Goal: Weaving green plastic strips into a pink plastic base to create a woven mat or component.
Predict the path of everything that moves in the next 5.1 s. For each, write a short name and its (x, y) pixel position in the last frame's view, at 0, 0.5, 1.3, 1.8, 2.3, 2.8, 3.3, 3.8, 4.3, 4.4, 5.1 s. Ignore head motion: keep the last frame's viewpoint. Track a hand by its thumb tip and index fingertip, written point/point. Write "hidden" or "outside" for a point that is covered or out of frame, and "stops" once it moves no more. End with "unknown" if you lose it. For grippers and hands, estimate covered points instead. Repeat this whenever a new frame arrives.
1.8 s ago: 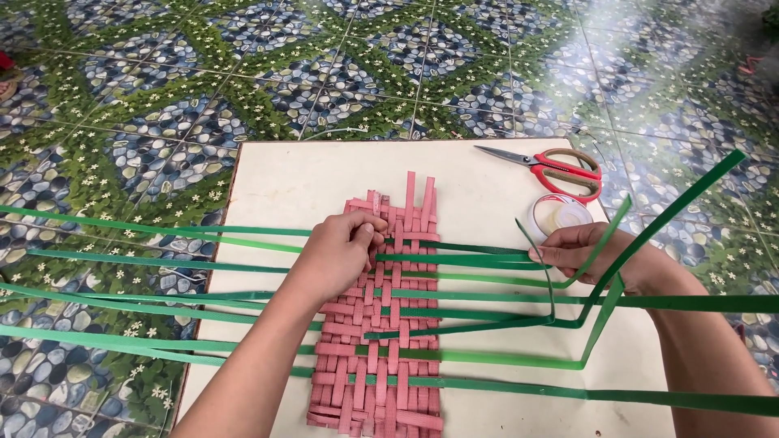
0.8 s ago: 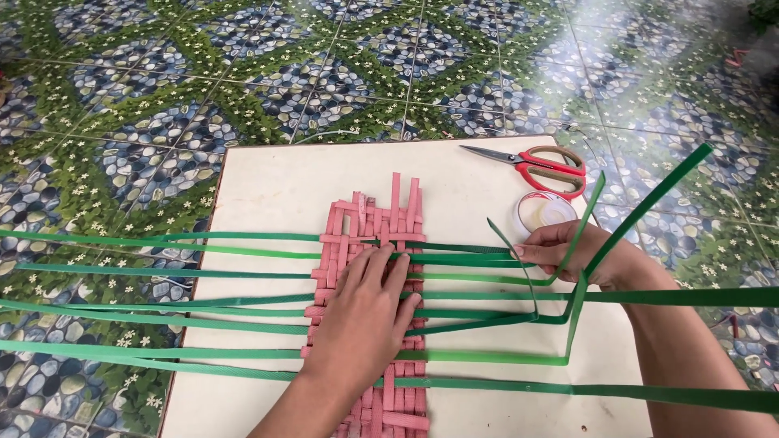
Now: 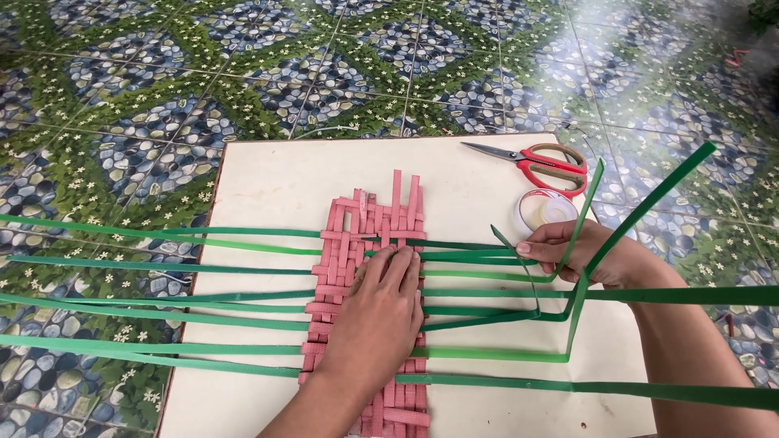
dark green plastic strip: (463, 245) (463, 245) (463, 245) (463, 245) (463, 245) (463, 245) (463, 245) (463, 245) (486, 250) (486, 250) (479, 247)
left hand: (418, 298)/(415, 257) (419, 296)/(413, 259) (417, 297)/(413, 263) (418, 299)/(413, 262) (418, 301)/(413, 262) (419, 300)/(414, 261) (419, 297)/(414, 263) (420, 301)/(413, 261) (421, 303)/(417, 256) (421, 295)/(422, 243) (426, 310)/(426, 270)
right hand: (519, 249)/(524, 259) (520, 251)/(533, 255) (509, 256)/(555, 247) (514, 253)/(540, 261) (536, 260)/(538, 262) (529, 264)/(549, 262) (530, 263)/(544, 264) (686, 223)/(692, 232) (622, 250)/(630, 262) (622, 251)/(628, 263) (694, 198)/(688, 206)

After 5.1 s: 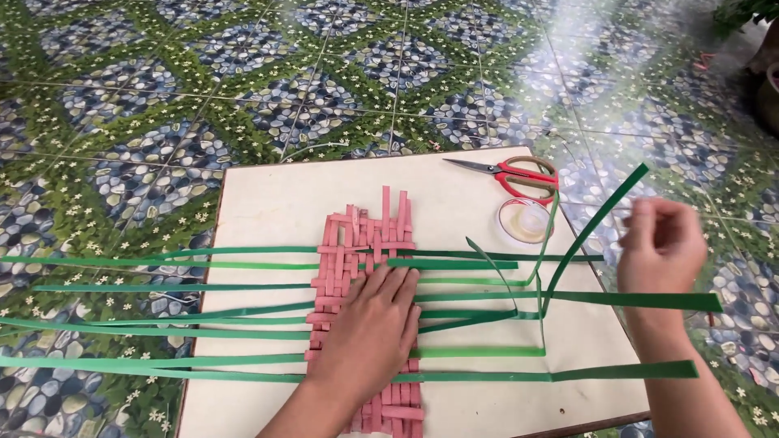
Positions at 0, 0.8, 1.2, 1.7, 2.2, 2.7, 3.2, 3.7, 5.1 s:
dark green plastic strip: (463, 254) (463, 254) (463, 254) (463, 254) (463, 254) (475, 255) (478, 247) (480, 236) (457, 230)
right hand: (645, 201)/(641, 207) (555, 214)/(495, 253) (560, 206)/(492, 252) (579, 202)/(516, 257) (581, 198)/(512, 253) (593, 246)/(593, 261) (618, 209)/(621, 221) (587, 194)/(564, 179) (449, 233)/(452, 241)

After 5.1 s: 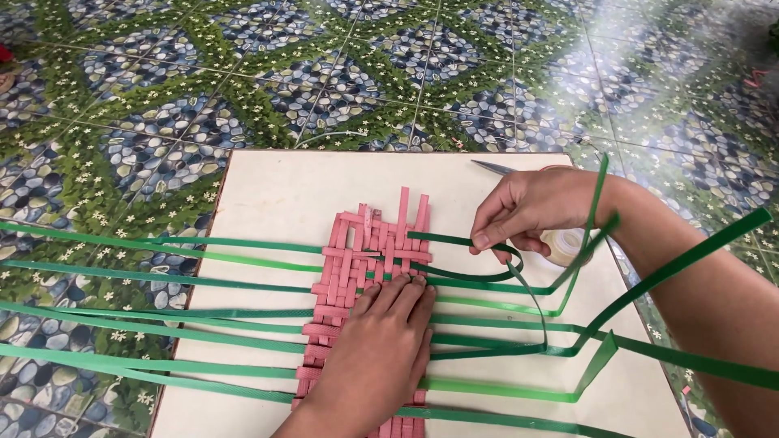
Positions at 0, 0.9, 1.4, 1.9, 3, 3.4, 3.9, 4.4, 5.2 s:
dark green plastic strip: (487, 247) (484, 238) (480, 248) (474, 248) (469, 254) (468, 254) (466, 253) (466, 255) (458, 254)
left hand: (430, 333)/(433, 291) (432, 332)/(434, 293) (430, 331)/(432, 293) (388, 277)/(370, 229) (386, 284)/(385, 263) (358, 267)/(380, 257) (362, 263)/(376, 261) (362, 260)/(375, 264) (350, 281)/(372, 274)
right hand: (477, 249)/(479, 259) (471, 242)/(472, 253) (441, 247)/(443, 259) (426, 249)/(437, 266) (419, 257)/(437, 272) (424, 256)/(418, 267) (423, 255)/(412, 263) (423, 255)/(416, 266) (492, 258)/(495, 267)

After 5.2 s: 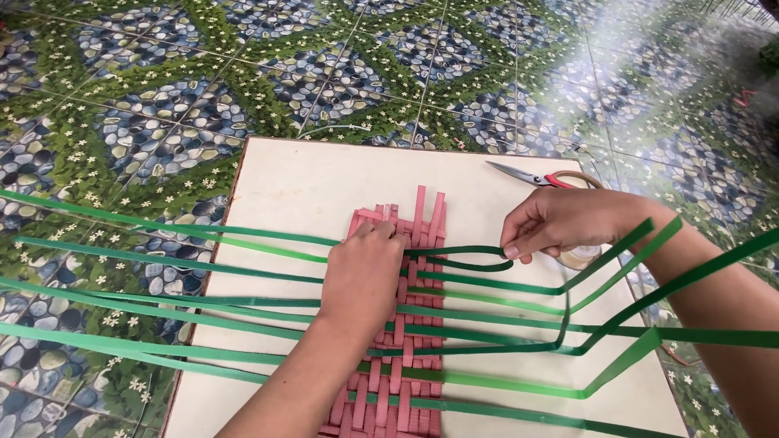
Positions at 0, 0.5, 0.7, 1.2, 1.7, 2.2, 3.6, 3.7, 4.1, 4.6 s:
dark green plastic strip: (477, 249) (479, 255) (477, 258) (475, 264) (473, 265) (476, 268) (491, 261) stops
left hand: (368, 271)/(391, 266) (380, 260)/(393, 260) (382, 258)/(393, 260) (379, 255)/(392, 259) (378, 251)/(391, 261) (378, 253)/(393, 263) (395, 273)/(401, 256) stops
right hand: (510, 255)/(512, 264) (507, 263)/(507, 267) (505, 264)/(508, 269) (503, 265)/(509, 270) (500, 269)/(510, 268) (503, 270)/(522, 273) (507, 225)/(502, 253) (505, 222)/(503, 256) (524, 202)/(517, 253) (541, 194)/(526, 253)

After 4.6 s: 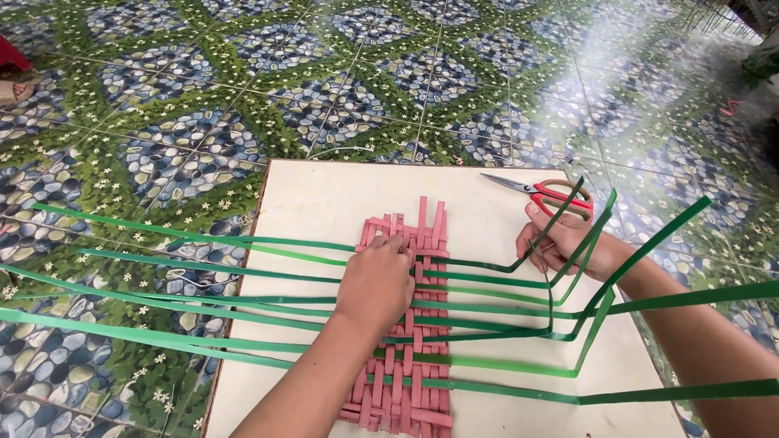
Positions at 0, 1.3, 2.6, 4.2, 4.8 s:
pink woven mat with green strips: (399, 322) (397, 324) (411, 349) (425, 330) (465, 272)
left hand: (403, 275)/(404, 262) outside/(378, 344) outside/(426, 389) (401, 422)/(445, 372) (442, 272)/(457, 266)
right hand: (527, 202)/(518, 254) outside outside unknown

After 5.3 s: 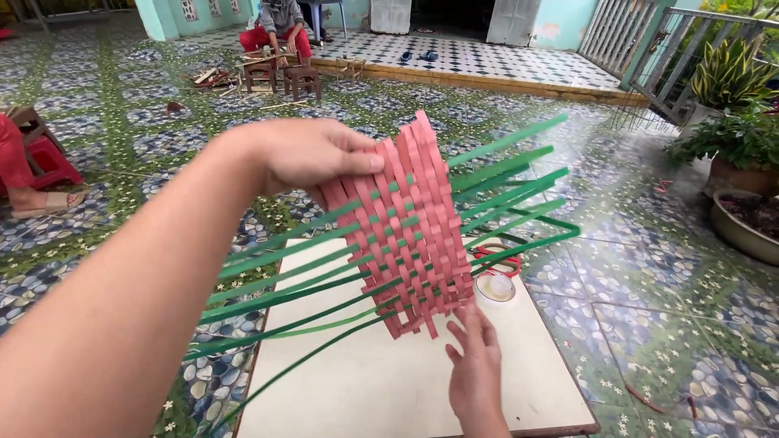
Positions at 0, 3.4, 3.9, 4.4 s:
pink woven mat with green strips: (399, 229) (486, 249) (467, 227) (565, 96)
left hand: (383, 163)/(393, 187) (451, 195)/(450, 171) (424, 185)/(426, 141) (458, 155)/(463, 68)

